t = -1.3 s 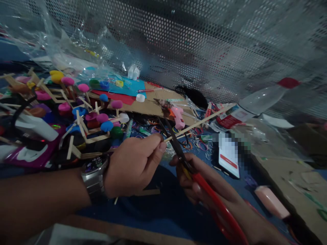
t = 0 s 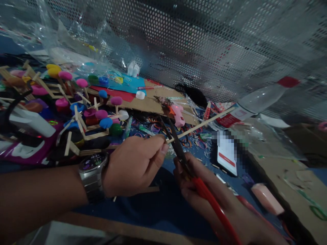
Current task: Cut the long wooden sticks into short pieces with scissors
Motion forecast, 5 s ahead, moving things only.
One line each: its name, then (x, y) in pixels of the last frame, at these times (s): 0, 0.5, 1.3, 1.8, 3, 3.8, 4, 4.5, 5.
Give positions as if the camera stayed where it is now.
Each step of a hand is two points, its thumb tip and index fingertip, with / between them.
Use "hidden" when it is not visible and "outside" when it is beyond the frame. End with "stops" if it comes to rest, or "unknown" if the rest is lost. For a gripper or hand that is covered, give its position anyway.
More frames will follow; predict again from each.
scissors with red and yellow handles: (188, 170) (186, 168) (186, 167) hidden (197, 154) stops
long wooden stick: (188, 132) (188, 131) (185, 131) (183, 132) (189, 147) (175, 166) (173, 169) (173, 168) (170, 152)
left hand: (166, 146)/(155, 161) (166, 146)/(155, 160) (166, 145)/(153, 160) (169, 149)/(155, 162) (168, 153)/(149, 170) (183, 164)/(159, 185) (178, 160)/(161, 185) (178, 156)/(162, 184) (180, 153)/(163, 170)
right hand: (178, 189)/(169, 169) (180, 182)/(175, 175) (192, 181)/(172, 163) unknown

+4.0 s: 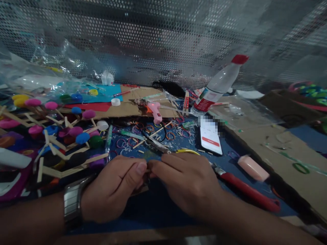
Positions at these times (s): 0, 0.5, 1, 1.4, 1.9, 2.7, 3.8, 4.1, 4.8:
scissors with red and yellow handles: (166, 150) (166, 150) (166, 150) (169, 156) (173, 155) (173, 126) (189, 140) (177, 151) (163, 167)
long wooden stick: (147, 170) (147, 170) (143, 155) (135, 162) (134, 150) (135, 144) (142, 148) stops
left hand: (146, 161)/(137, 189) (146, 158)/(138, 188) (149, 154)/(138, 174) (128, 140)/(137, 155) (143, 150)/(130, 152) (140, 145)/(136, 149) (146, 148)/(141, 159) (143, 145)/(139, 155) (141, 151)/(143, 166)
right hand: (157, 167)/(152, 175) (158, 167)/(150, 176) (156, 160)/(145, 162) (173, 156)/(163, 149) (190, 168)/(179, 148) (181, 136)/(165, 125) (164, 162)/(173, 142) (178, 163)/(161, 148) (160, 182)/(148, 163)

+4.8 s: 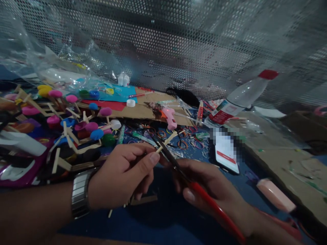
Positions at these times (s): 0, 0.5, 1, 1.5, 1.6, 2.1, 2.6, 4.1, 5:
scissors with red and yellow handles: (183, 176) (184, 176) (184, 175) (184, 175) (184, 175) (184, 174) (188, 183) (182, 187) (175, 181)
long wooden stick: (159, 150) (161, 150) (160, 151) (160, 151) (160, 151) (160, 151) (164, 157) (170, 174) (173, 172)
left hand: (160, 154)/(159, 171) (161, 156)/(162, 168) (161, 153)/(164, 167) (161, 153)/(165, 170) (161, 153)/(164, 170) (162, 155)/(157, 176) (164, 165)/(156, 183) (183, 197)/(180, 162) (187, 224)/(183, 157)
right hand: (179, 193)/(163, 169) (179, 193)/(162, 169) (175, 190)/(161, 169) (178, 190)/(163, 169) (176, 191)/(162, 170) (176, 190)/(164, 170) (178, 196)/(175, 192) (186, 199)/(178, 193) (188, 194)/(167, 161)

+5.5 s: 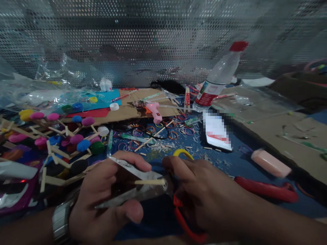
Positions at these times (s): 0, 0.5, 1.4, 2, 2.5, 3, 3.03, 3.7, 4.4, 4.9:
scissors with red and yellow handles: (166, 185) (167, 170) (167, 168) (168, 169) (171, 174) (167, 166) (167, 166) (170, 169) stops
long wooden stick: (145, 182) (145, 165) (146, 161) (148, 163) (150, 166) (148, 157) (147, 156) (149, 159) (144, 151) (141, 153)
left hand: (139, 211)/(145, 166) (130, 181)/(128, 189) (133, 166)/(133, 184) (139, 169)/(147, 179) (136, 170)/(142, 185) (141, 163)/(139, 179) (140, 163)/(140, 178) (143, 167)/(151, 179) (141, 158)/(137, 177) (140, 158)/(132, 178)
right hand: (181, 191)/(163, 175) (180, 183)/(159, 156) (178, 183)/(156, 151) (177, 182)/(156, 152) (185, 188)/(161, 161) (177, 183)/(160, 160) (177, 183)/(159, 159) (183, 185)/(161, 158) (170, 185)/(150, 161) (173, 192)/(157, 173)

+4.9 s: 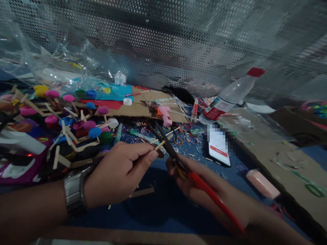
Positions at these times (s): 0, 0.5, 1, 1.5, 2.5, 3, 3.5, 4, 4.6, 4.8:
scissors with red and yellow handles: (181, 168) (186, 170) (186, 169) (184, 165) (213, 160) (184, 148) (183, 149) (168, 150) (211, 140) (209, 137)
long wooden stick: (157, 148) (157, 148) (156, 148) (155, 147) (142, 134) (136, 129) (138, 127) (121, 112) (170, 162) (176, 160)
short wooden stick piece: hidden hidden hidden (168, 161) (168, 161) (168, 161) (168, 161) (177, 158) (192, 153) (192, 148)
left hand: (156, 153)/(144, 170) (157, 152)/(150, 170) (155, 154)/(159, 165) (154, 152)/(163, 162) (147, 133)/(155, 138) (138, 129)/(141, 134) (142, 129)/(145, 137) (146, 127)/(128, 128) (188, 150)/(177, 159) (195, 161)/(187, 164)
right hand: (180, 190)/(166, 171) (183, 197)/(174, 184) (192, 208)/(176, 190) (189, 200)/(176, 184) (201, 174)/(195, 155) (171, 160)/(175, 148) (171, 161)/(171, 148) (170, 157)/(165, 144) (192, 153)/(190, 136) (193, 148)/(190, 133)

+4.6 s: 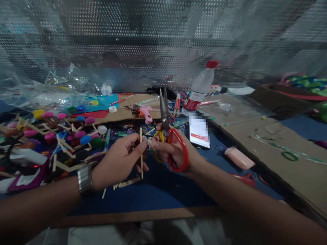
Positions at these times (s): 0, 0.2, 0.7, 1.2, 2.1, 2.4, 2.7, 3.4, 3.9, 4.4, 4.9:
scissors with red and yellow handles: (167, 131) (168, 129) (167, 131) (169, 127) (173, 134) (170, 135) (169, 134) (170, 134) (167, 135) stops
long wooden stick: (142, 153) (146, 151) (147, 163) (149, 166) (143, 161) (140, 157) (139, 157) (142, 162) (136, 152) (144, 152) (135, 141)
short wooden stick piece: (150, 143) (152, 140) (153, 147) (153, 148) (147, 148) (144, 149) (144, 151) (144, 143) (140, 139) (149, 148) hidden
left hand: (152, 141)/(149, 150) (160, 149)/(156, 152) (159, 157)/(158, 163) (162, 157)/(160, 164) (147, 144)/(150, 149) (146, 139)/(146, 151) (149, 139)/(147, 151) (154, 147)/(152, 155) (148, 141)/(149, 149) (155, 155)/(147, 167) (147, 139)/(143, 153)
right hand: (150, 143)/(157, 131) (152, 139)/(159, 128) (151, 150)/(159, 132) (151, 141)/(159, 128) (149, 155)/(162, 137) (149, 154)/(159, 137) (148, 160)/(158, 135) (148, 160)/(161, 135) (156, 142)/(157, 134) (148, 155)/(155, 135) (154, 146)/(157, 135)

